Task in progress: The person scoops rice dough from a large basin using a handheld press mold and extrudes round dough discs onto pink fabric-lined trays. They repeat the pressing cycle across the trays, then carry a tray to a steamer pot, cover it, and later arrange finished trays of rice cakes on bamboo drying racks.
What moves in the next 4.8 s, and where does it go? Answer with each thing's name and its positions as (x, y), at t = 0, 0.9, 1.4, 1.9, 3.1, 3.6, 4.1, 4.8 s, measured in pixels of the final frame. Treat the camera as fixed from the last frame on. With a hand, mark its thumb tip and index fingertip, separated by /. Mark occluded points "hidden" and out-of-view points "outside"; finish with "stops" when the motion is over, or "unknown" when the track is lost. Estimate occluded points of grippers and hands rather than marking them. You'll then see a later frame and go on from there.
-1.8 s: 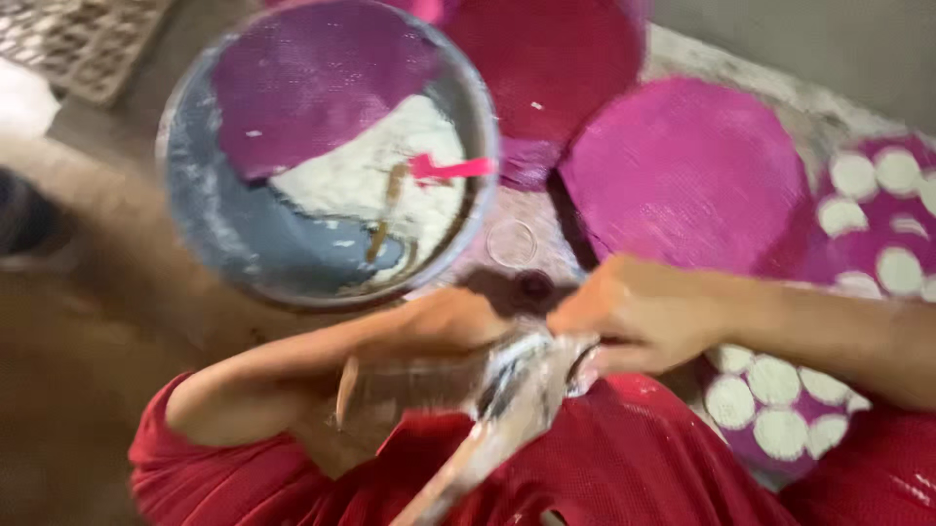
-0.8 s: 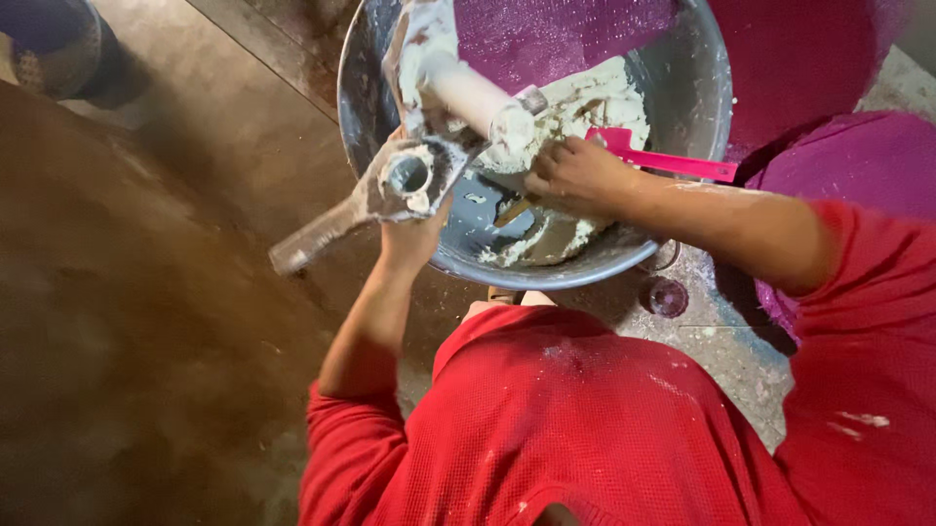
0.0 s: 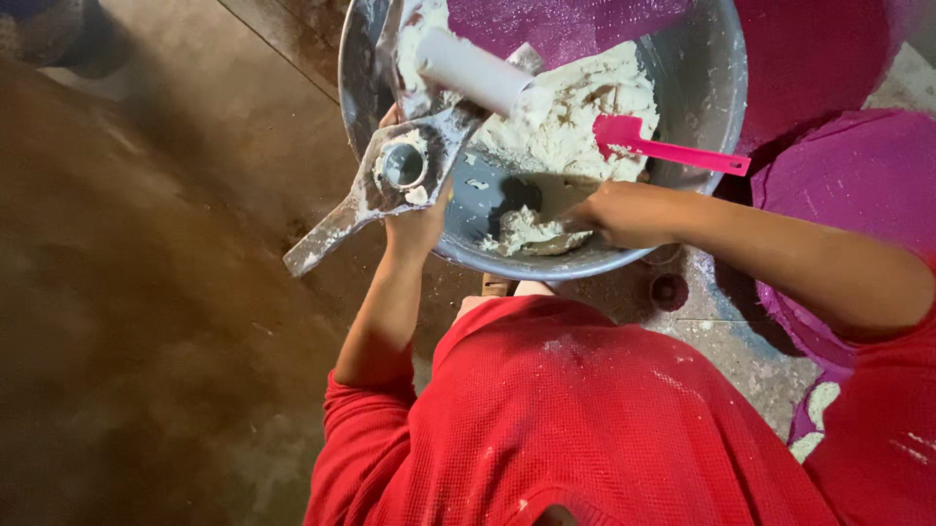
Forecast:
metal press base with brass barrel: (402, 167) (501, 168) (504, 143) (492, 150) (423, 103) (412, 78) (597, 218) (664, 263)
press handle with white plunger: (431, 51) (603, 97) (617, 73) (599, 64) outside outside (794, 135) (797, 364)
dough-covered knife: (563, 234) (576, 171) (581, 144) (603, 129) (524, 126) (532, 132) (518, 210) (518, 210)
left hand: (449, 173)/(436, 149) (542, 174)/(531, 137) (563, 166)/(553, 126) (543, 154)/(551, 105) (481, 75)/outside (440, 79)/outside (597, 254)/(629, 219) (692, 339)/(738, 316)
right hand: (610, 231)/(555, 220) (610, 174)/(597, 171) (592, 164)/(596, 143) (664, 139)/(635, 118) (557, 156)/(539, 108) (560, 161)/(547, 123) (795, 163)/(742, 68) (746, 378)/(860, 353)

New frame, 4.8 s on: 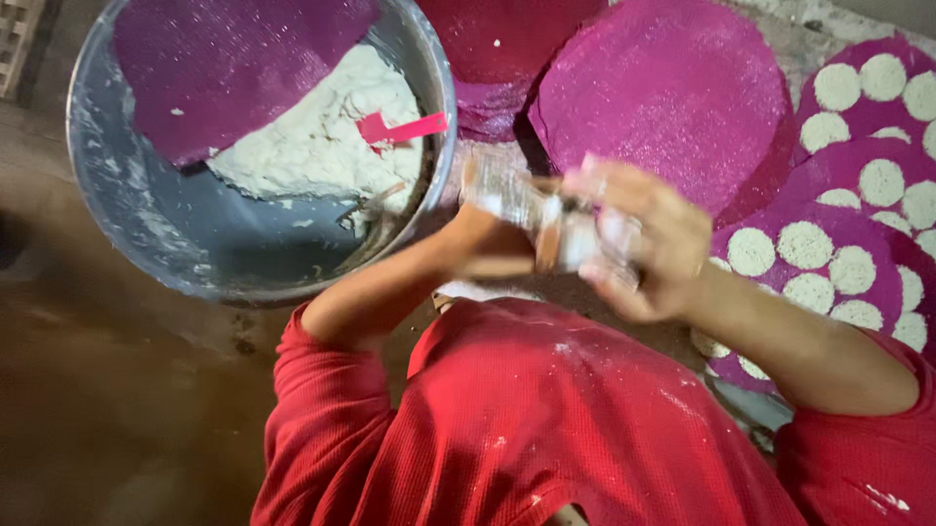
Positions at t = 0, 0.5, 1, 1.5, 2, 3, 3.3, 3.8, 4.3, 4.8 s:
metal press base with brass barrel: (519, 202) (684, 172) (769, 207) (616, 226) (597, 171) (619, 169) (616, 157) (670, 138) (788, 196) (793, 200)
press handle with white plunger: (603, 237) (752, 200) (849, 244) (682, 206) (633, 146) (653, 149) (652, 140) (728, 153) (841, 212) (845, 218)
white plastic ring: hidden (481, 214) (580, 169) (615, 176) (615, 176) (615, 176) (615, 176) (615, 176) (620, 102) (621, 136)
round pink mesh sheet: (661, 105) (661, 105) (661, 105) (661, 105) (661, 105) (661, 105) (661, 105) (661, 105) (661, 105) (725, 114)
left hand: (572, 255)/(595, 218) (485, 193)/(470, 155) (544, 169)/(538, 164) (543, 65)/(639, 58) (517, 53)/(545, 67) (551, 54)/(571, 67) (554, 41)/(576, 56) (591, 181)/(589, 126) (593, 132)/(578, 49) (570, 176)/(594, 143)
right hand: (591, 267)/(616, 206) (681, 294)/(677, 242) (750, 314)/(735, 256) (704, 242)/(664, 279) (675, 173)/(677, 232) (685, 171)/(691, 221) (686, 163)/(687, 211) (741, 208)/(701, 216) (839, 273)/(766, 247) (836, 272)/(772, 244)

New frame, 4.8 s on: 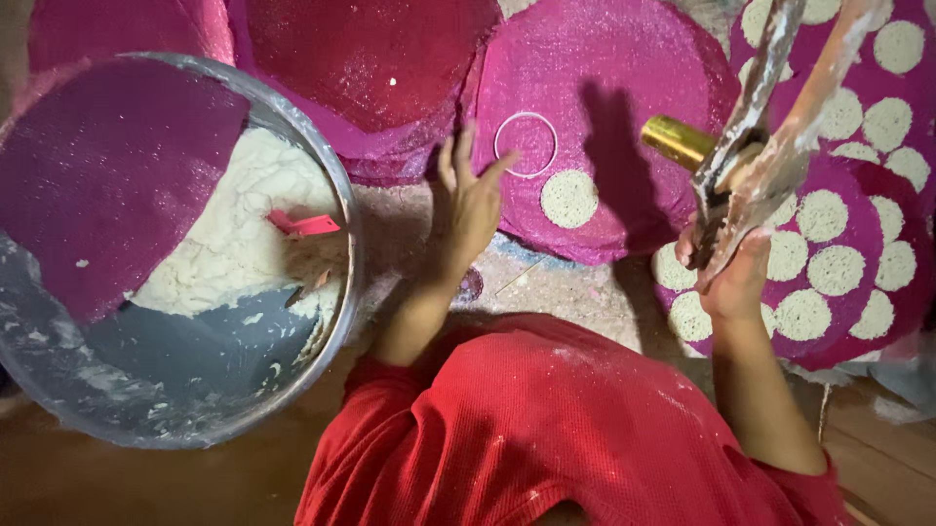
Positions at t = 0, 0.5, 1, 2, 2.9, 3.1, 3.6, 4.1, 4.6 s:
metal press base with brass barrel: (717, 164) (561, 177) (510, 158) (570, 119) (364, 412) (120, 357) (157, 308) (125, 332) (95, 337)
press handle with white plunger: (772, 172) (597, 151) (533, 125) (601, 78) (408, 456) (363, 337) (108, 206) (103, 217) (32, 214)
dough-covered knife: (309, 286) (309, 286) (309, 286) (309, 286) (309, 286) (312, 261) (317, 217) (238, 122) (200, 144)
round pink mesh sheet: (597, 120) (570, 104) stops
left hand: (495, 183)/(506, 147) (473, 133)/(466, 116) (384, 70)/(429, 87) (453, 52)/(484, 77) (352, 392)/(375, 347) (207, 361)/(213, 320) (210, 309)/(197, 287) (179, 340)/(174, 326) (168, 343)/(151, 315)
right hand: (772, 236)/(709, 211) (650, 173)/(635, 221) (577, 128)/(603, 175) (648, 103)/(670, 122) (439, 398)/(458, 359) (391, 275)/(379, 258) (331, 233)/(317, 203) (274, 135)/(227, 109) (239, 151)/(186, 125)

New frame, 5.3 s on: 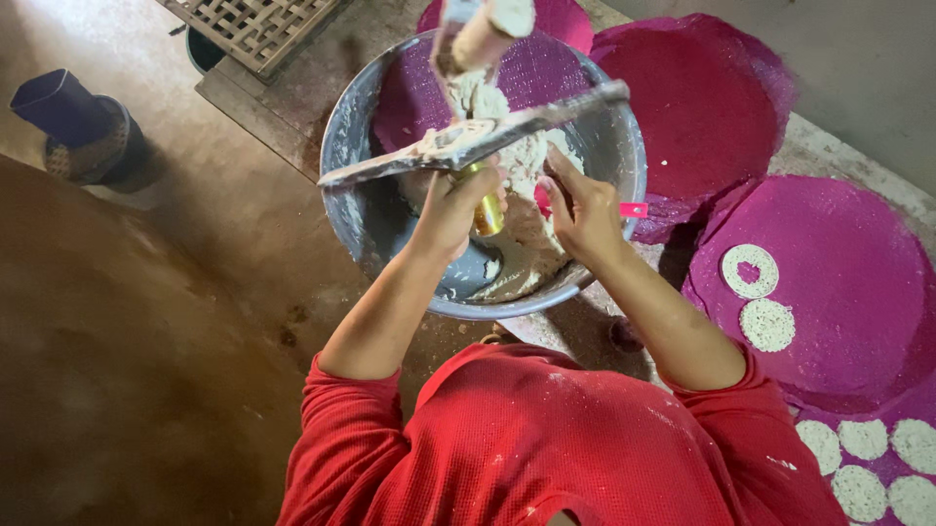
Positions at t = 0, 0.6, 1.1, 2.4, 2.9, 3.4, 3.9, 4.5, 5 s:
metal press base with brass barrel: (461, 146) (460, 220) (403, 185) (450, 220) (444, 210) (404, 188) (534, 260) (666, 337) (710, 370)
press handle with white plunger: (471, 44) (539, 137) (441, 113) (525, 169) (521, 158) (456, 123) (671, 181) (853, 387) (791, 407)
dough-covered knife: (529, 143) (539, 202) (506, 179) (489, 216) (484, 203) (490, 195) (486, 235) (481, 276) (481, 276)
left hand: (504, 176)/(500, 166) (473, 171)/(476, 133) (460, 194)/(446, 159) (478, 231)/(478, 199) (472, 218)/(465, 172) (435, 186)/(423, 148) (550, 297)/(575, 248) (686, 370)/(694, 342) (741, 420)/(748, 403)
right hand: (548, 180)/(549, 152) (565, 214)/(558, 213) (576, 207)/(556, 187) (540, 230)/(529, 217) (541, 217)/(531, 206) (548, 210)/(539, 203) (665, 221)/(679, 113) (830, 405)/(880, 377) (770, 424)/(801, 389)

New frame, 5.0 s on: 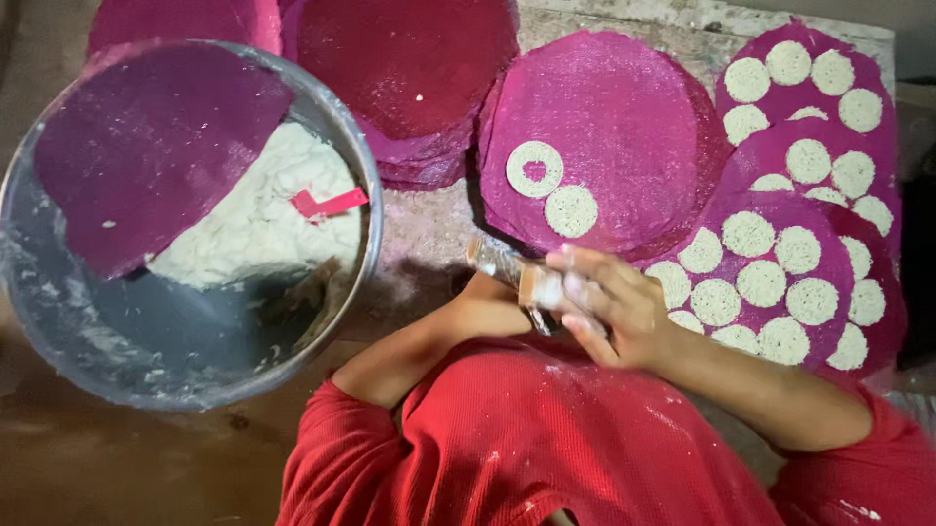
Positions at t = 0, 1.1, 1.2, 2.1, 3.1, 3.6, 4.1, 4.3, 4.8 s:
metal press base with brass barrel: (519, 278) (551, 152) (564, 148) (654, 130) (727, 202) (742, 203) (598, 176) (559, 192) (523, 180)
press handle with white plunger: (567, 289) (590, 128) (603, 124) (711, 149) (787, 239) (804, 237) (653, 174) (600, 165) (548, 153)
white plastic ring: (534, 169) (534, 169) (534, 169) (534, 169) (580, 216) (536, 179) stops
round pink mesh sheet: (592, 139) (592, 139) (592, 139) (596, 142) (579, 154) (582, 140) stops
left hand: (560, 309)/(562, 289) (477, 42)/(498, 56) (482, 38)/(503, 51) (509, 111)/(497, 87) (567, 256)/(565, 171) (542, 220)/(517, 134) (530, 141)/(532, 91) (458, 84)/(517, 74) (438, 101)/(460, 107)
right hand: (562, 312)/(564, 271) (624, 156)/(632, 206) (631, 151)/(638, 200) (719, 196)/(662, 178) (763, 290)/(712, 244) (774, 289)/(731, 255) (676, 217)/(635, 241) (635, 190)/(624, 244) (582, 166)/(607, 210)

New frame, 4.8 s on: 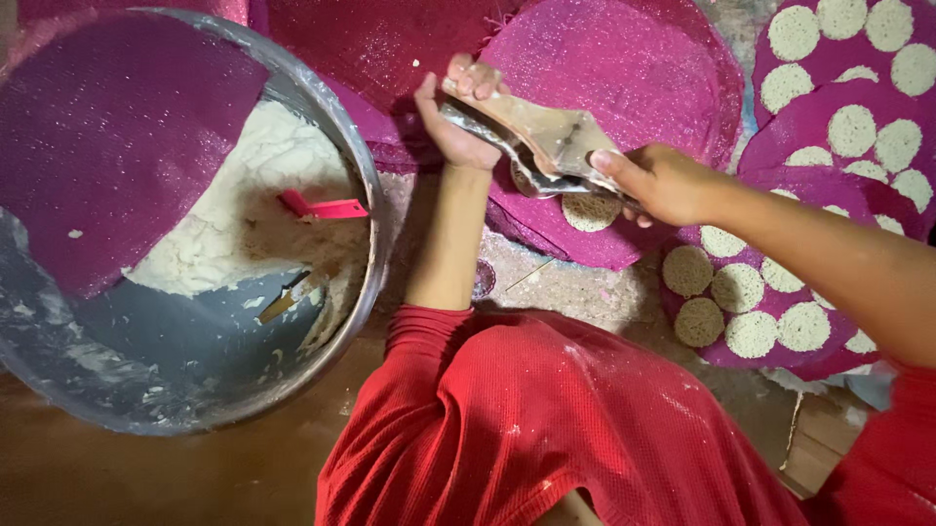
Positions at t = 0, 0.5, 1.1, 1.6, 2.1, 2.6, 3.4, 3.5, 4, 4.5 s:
metal press base with brass barrel: (529, 168) (530, 147) (539, 146) (566, 116) (732, 153) (530, 295) (143, 335) (192, 330) (113, 360) (122, 359)
press handle with white plunger: (559, 137) (556, 121) (567, 119) (616, 114) (787, 161) (586, 332) (354, 300) (280, 279) (58, 272) (66, 269)
dough-covered knife: (292, 295) (292, 295) (292, 295) (292, 295) (292, 295) (292, 295) (274, 293) (271, 293) (260, 292) (284, 231)
white plastic ring: (535, 175) (535, 175) (535, 175) (535, 175) (525, 115) (516, 78) stops
left hand: (429, 74)/(455, 82) (435, 47)/(453, 59) (448, 48)/(466, 59) (520, 136)/(510, 105) (531, 162)/(516, 58) (574, 319)/(612, 238) (198, 367)/(220, 325) (214, 367)/(249, 331) (151, 322)/(94, 325) (150, 320)/(77, 317)
right hand: (598, 155)/(622, 200) (594, 146)/(615, 173) (609, 135)/(624, 171) (669, 162)/(636, 157) (781, 222)/(715, 202) (647, 341)/(667, 269) (388, 245)/(377, 222) (285, 196)/(265, 194) (316, 262)/(315, 247) (349, 218)/(344, 207)

